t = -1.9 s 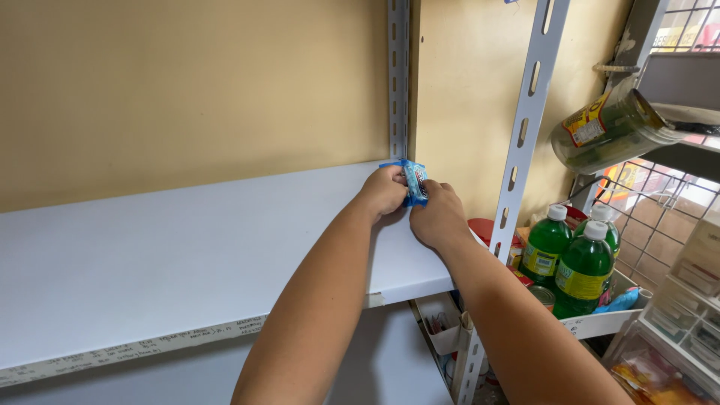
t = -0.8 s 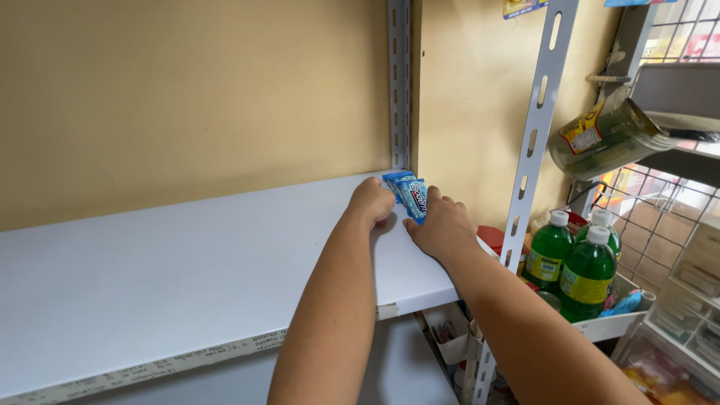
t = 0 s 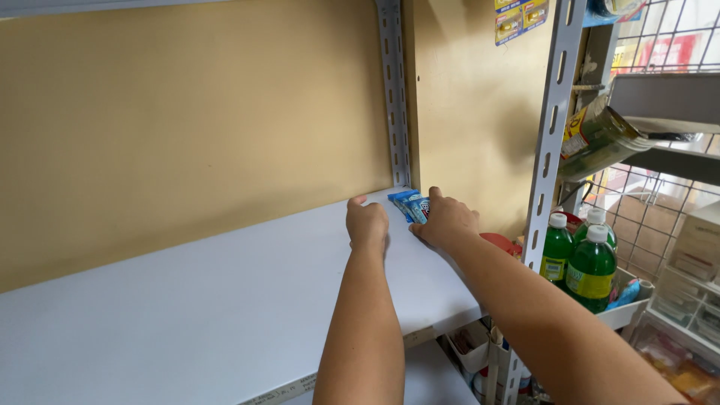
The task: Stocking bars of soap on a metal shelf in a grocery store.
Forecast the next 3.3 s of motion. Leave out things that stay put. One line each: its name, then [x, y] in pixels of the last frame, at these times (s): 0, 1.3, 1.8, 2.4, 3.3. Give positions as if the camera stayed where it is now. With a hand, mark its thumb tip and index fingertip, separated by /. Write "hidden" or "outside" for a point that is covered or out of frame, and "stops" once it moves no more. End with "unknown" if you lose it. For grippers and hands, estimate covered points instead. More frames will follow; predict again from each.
left hand: [377, 213]/[365, 198] [378, 193]/[369, 188] stops
right hand: [412, 230]/[436, 202] [393, 216]/[419, 178] [415, 235]/[429, 205] [409, 229]/[427, 203] [400, 229]/[424, 185]

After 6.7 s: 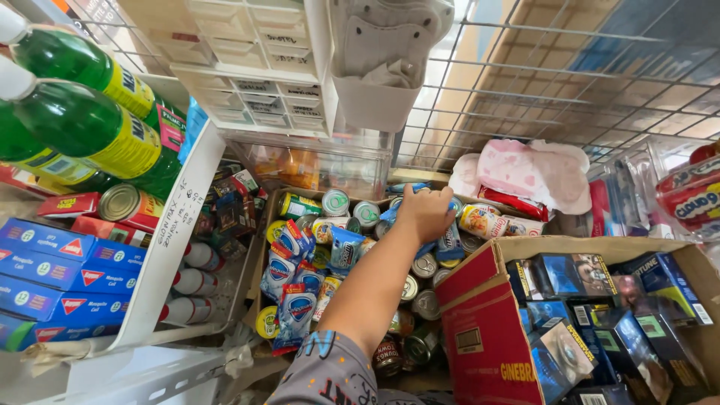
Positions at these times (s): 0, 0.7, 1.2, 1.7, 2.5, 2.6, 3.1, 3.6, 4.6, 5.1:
blue Bioderm soap packet: [448, 231] [446, 224] [414, 247] [412, 212] [304, 308] [309, 315] [322, 319] [313, 298] outside outside
red cardboard box of cigarette packs: hidden hidden [566, 298] [558, 273] [515, 262] [514, 267] [481, 267] stops
left hand: [453, 212]/[445, 199] [440, 191]/[434, 193] [399, 221]/[396, 212] [394, 189]/[382, 192] [263, 285]/[260, 299] [270, 292]/[267, 305] [328, 288]/[312, 286] [318, 260]/[310, 255] outside outside

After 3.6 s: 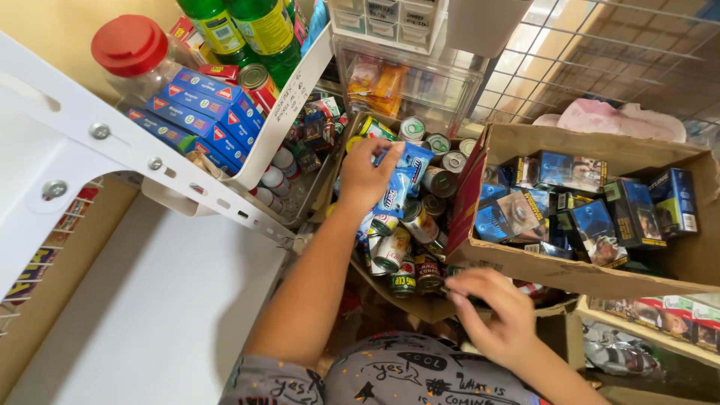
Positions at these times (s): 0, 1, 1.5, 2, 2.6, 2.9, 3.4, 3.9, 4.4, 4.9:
blue Bioderm soap packet: [391, 194] [308, 282] [296, 294] [305, 292] [294, 275] [296, 273] [251, 275] [104, 346] outside outside
left hand: [405, 158]/[395, 157] [285, 281]/[293, 268] [277, 300]/[281, 284] [259, 293]/[285, 281] [260, 295]/[267, 272] [270, 296]/[272, 274] [228, 310]/[224, 277] outside/[49, 354] outside outside
right hand: [456, 293]/[452, 279] [329, 263]/[335, 264] [318, 273]/[317, 268] [325, 261]/[326, 262] [326, 258]/[326, 273] [329, 253]/[330, 266] [289, 236]/[290, 243] [133, 245]/[138, 251] outside/[13, 241] outside

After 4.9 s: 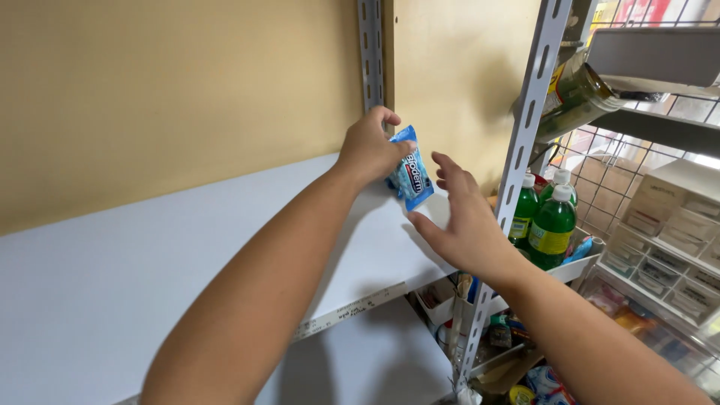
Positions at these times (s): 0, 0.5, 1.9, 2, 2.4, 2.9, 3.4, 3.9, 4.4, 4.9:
blue Bioderm soap packet: [412, 170] [405, 162] [401, 173] [400, 172] [397, 171] [390, 168] [392, 167] [391, 168] [392, 170] [385, 180]
left hand: [413, 149]/[394, 125] [387, 153]/[381, 145] [374, 190]/[372, 183] [369, 188]/[368, 181] [357, 182]/[357, 176] [351, 179]/[352, 173] [364, 187]/[364, 182] [369, 187]/[366, 182] [365, 184]/[365, 179] [448, 203]/[448, 203]
right hand: [414, 219]/[440, 155] [398, 176]/[419, 145] [403, 187]/[412, 168] [402, 186]/[411, 168] [400, 187]/[407, 170] [397, 185]/[398, 167] [396, 192]/[397, 164] [390, 188]/[404, 161] [396, 185]/[407, 161] [482, 180]/[478, 164]

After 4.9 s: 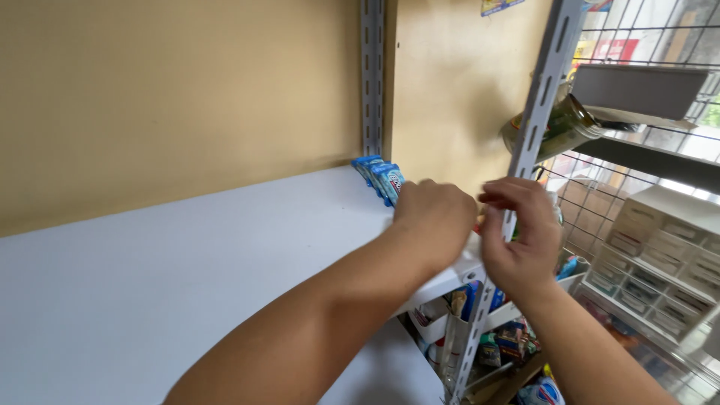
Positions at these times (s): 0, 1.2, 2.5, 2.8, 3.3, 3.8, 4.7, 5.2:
left hand: [456, 227]/[455, 227] outside outside outside outside outside outside outside
right hand: [493, 206]/[490, 190] outside outside outside outside outside outside outside

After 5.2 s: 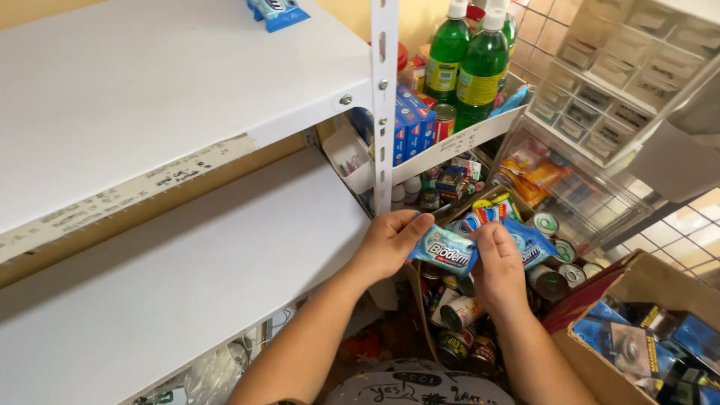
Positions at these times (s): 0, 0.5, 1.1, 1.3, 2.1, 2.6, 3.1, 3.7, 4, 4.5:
blue Bioderm soap packet: [446, 250] [432, 201] [328, 42] outside outside outside outside outside outside outside
left hand: [429, 217]/[423, 242] [417, 172]/[411, 177] [309, 30]/[302, 7] outside [249, 12]/outside [249, 14]/[257, 7] [255, 25]/[258, 6] [254, 25]/[262, 21] [251, 24]/[260, 18] outside
right hand: [488, 231]/[471, 235] [449, 216]/[456, 193] [347, 117]/[379, 64] [257, 40]/outside outside/[291, 2] [268, 9]/[290, 10] [256, 16]/[292, 14] [262, 5]/[290, 1] outside outside

